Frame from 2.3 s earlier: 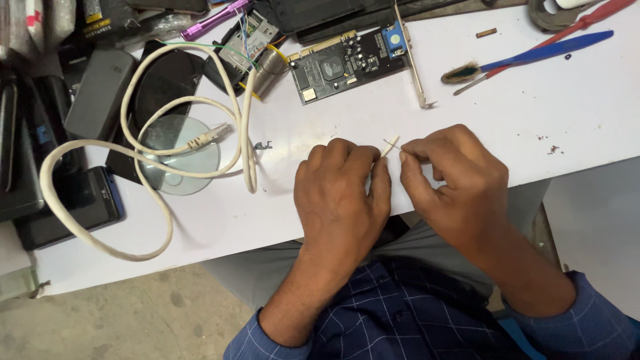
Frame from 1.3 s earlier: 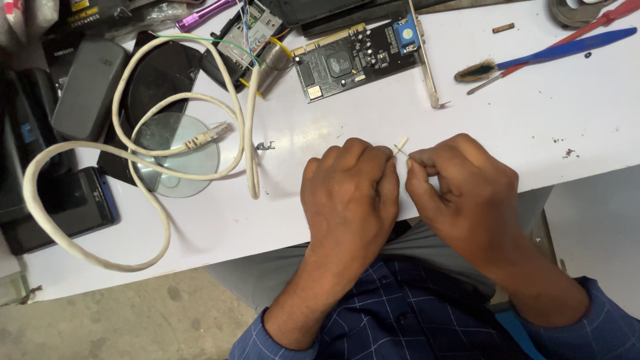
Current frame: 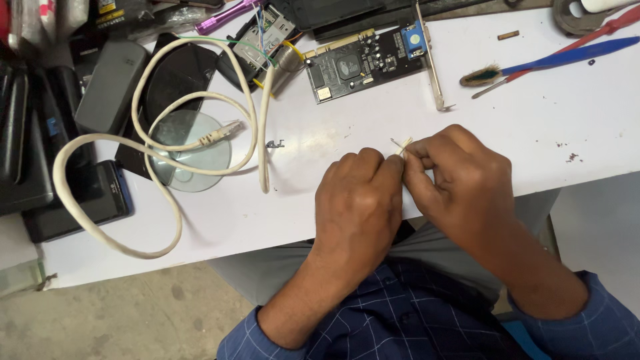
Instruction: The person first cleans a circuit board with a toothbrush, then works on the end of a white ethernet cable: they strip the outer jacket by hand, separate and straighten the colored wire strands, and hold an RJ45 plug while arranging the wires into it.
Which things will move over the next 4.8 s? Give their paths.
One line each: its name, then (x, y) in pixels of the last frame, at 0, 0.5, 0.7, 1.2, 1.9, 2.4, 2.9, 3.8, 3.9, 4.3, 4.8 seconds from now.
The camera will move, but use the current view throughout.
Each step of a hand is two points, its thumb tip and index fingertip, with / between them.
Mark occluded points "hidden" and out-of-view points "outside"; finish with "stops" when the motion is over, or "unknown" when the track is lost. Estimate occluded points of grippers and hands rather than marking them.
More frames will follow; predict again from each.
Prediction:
left hand: (393, 177)/(397, 170) (390, 175)/(394, 170) (391, 172)/(391, 170) (387, 187)/(389, 170) (376, 191)/(392, 153) (379, 183)/(391, 160) (381, 187)/(395, 170) (377, 193)/(388, 184) (377, 191)/(389, 185) (379, 189)/(389, 186) (382, 190)/(394, 182)

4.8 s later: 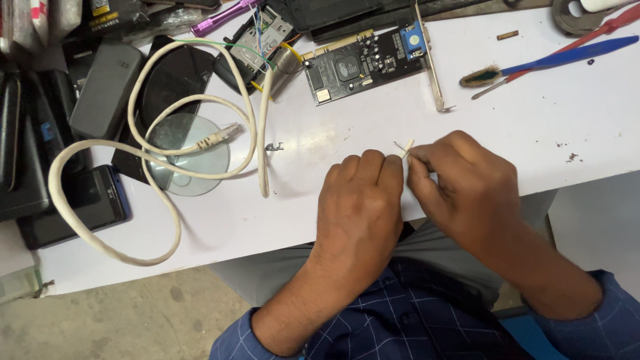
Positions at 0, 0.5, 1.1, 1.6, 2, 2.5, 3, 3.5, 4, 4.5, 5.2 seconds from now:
short white ethernet cable with plug: (405, 155) (404, 155) (402, 155) (399, 160) (399, 159) (400, 160) (404, 162) (398, 165) (396, 164) (399, 157) (398, 156)
left hand: (382, 192)/(394, 184) (386, 184)/(390, 183) (382, 189)/(387, 186) (389, 174)/(385, 183) (390, 175)/(386, 182) (391, 173)/(387, 183) (399, 174)/(390, 177) (398, 170)/(393, 167) (397, 167)/(391, 165) (398, 161)/(390, 163) (397, 160)/(390, 165)

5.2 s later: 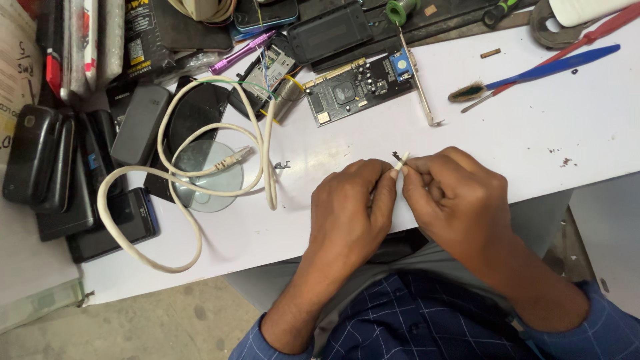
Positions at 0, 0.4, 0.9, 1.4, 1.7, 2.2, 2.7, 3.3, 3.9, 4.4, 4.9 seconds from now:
short white ethernet cable with plug: (395, 169) (386, 178) (384, 176) (409, 199) (417, 190) (410, 192) (396, 207) (398, 200) (387, 72) (404, 107) (380, 108)
thin metal cutter blade: (400, 160) (405, 166) (455, 118) (455, 119) (455, 119) (455, 119) (455, 119) (455, 119) (455, 119) hidden hidden
small white piece of cable jacket: hidden hidden hidden hidden hidden (477, 122) (488, 115) (488, 115) hidden hidden hidden
left hand: (394, 173)/(389, 178) (395, 173)/(389, 179) (394, 170)/(387, 171) (409, 205)/(402, 219) (400, 185)/(403, 225) (407, 199)/(423, 207) (419, 206)/(408, 201) (419, 193)/(421, 194) (380, 72)/(381, 86) (391, 91)/(402, 121) (395, 98)/(395, 98)
right hand: (410, 171)/(413, 163) (413, 178)/(416, 170) (467, 128)/(473, 115) (421, 184)/(426, 223) (455, 147)/(467, 190) (480, 129)/(486, 107) (438, 184)/(429, 190) (446, 176)/(432, 175) (410, 68)/(401, 70) (422, 99)/(424, 94) (421, 85)/(412, 75)

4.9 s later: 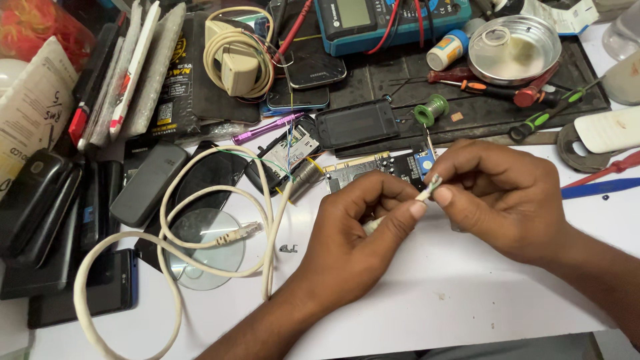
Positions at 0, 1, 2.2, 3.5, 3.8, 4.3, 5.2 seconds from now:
short white ethernet cable with plug: (400, 211) (397, 209) (407, 200) (402, 208) (419, 197) (423, 201) (399, 193)
left hand: (419, 208)/(418, 206) (418, 208)/(415, 205) (412, 199)/(416, 212) (421, 212)/(412, 201) (416, 203)/(424, 201) (413, 215)/(416, 204) (408, 199)/(410, 191)
right hand: (446, 193)/(435, 180) (438, 198)/(428, 183) (443, 187)/(432, 185) (437, 191)/(425, 185) (443, 192)/(432, 186) (430, 194)/(421, 196) (449, 188)/(434, 179)

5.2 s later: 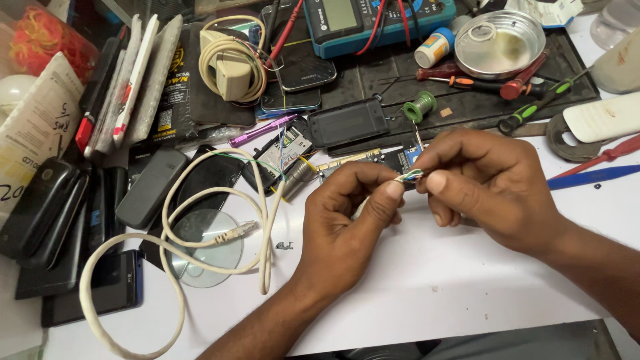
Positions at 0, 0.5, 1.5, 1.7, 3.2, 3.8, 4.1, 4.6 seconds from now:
short white ethernet cable with plug: (389, 187) (411, 198) (402, 189) (401, 191) (409, 203) (408, 202) (404, 200) (395, 186)
left hand: (397, 192)/(399, 185) (400, 197)/(416, 209) (390, 186)/(409, 215) (388, 186)/(408, 218) (396, 198)/(413, 229) (393, 196)/(410, 226) (390, 194)/(408, 225) (384, 184)/(403, 211)
right hand: (438, 180)/(424, 173) (440, 187)/(426, 188) (438, 179)/(419, 181) (437, 181)/(418, 185) (439, 188)/(418, 193) (444, 198)/(415, 192) (431, 198)/(414, 192) (434, 184)/(422, 169)

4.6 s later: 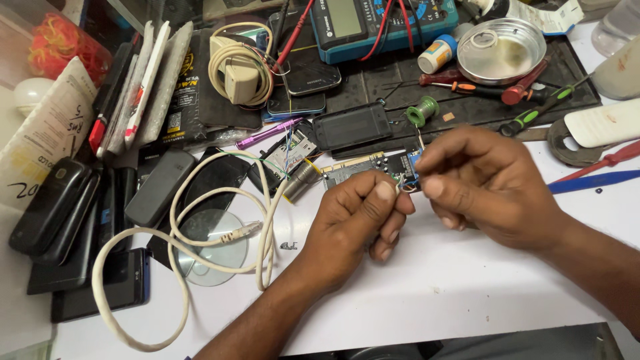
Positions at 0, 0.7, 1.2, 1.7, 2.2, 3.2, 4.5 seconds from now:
short white ethernet cable with plug: (398, 188) (390, 182) (381, 187) (382, 182) (386, 181) (362, 192) (362, 190)
left hand: (387, 186)/(405, 213) (383, 182)/(400, 194) (378, 176)/(395, 193) (380, 180)/(388, 187) (386, 187)/(390, 185) (386, 183)/(383, 179) (385, 186)/(382, 178)
right hand: (436, 187)/(424, 172) (437, 191)/(419, 178) (436, 196)/(418, 172) (418, 230)/(399, 204) (426, 207)/(414, 150) (425, 209)/(407, 169) (424, 212)/(407, 170)

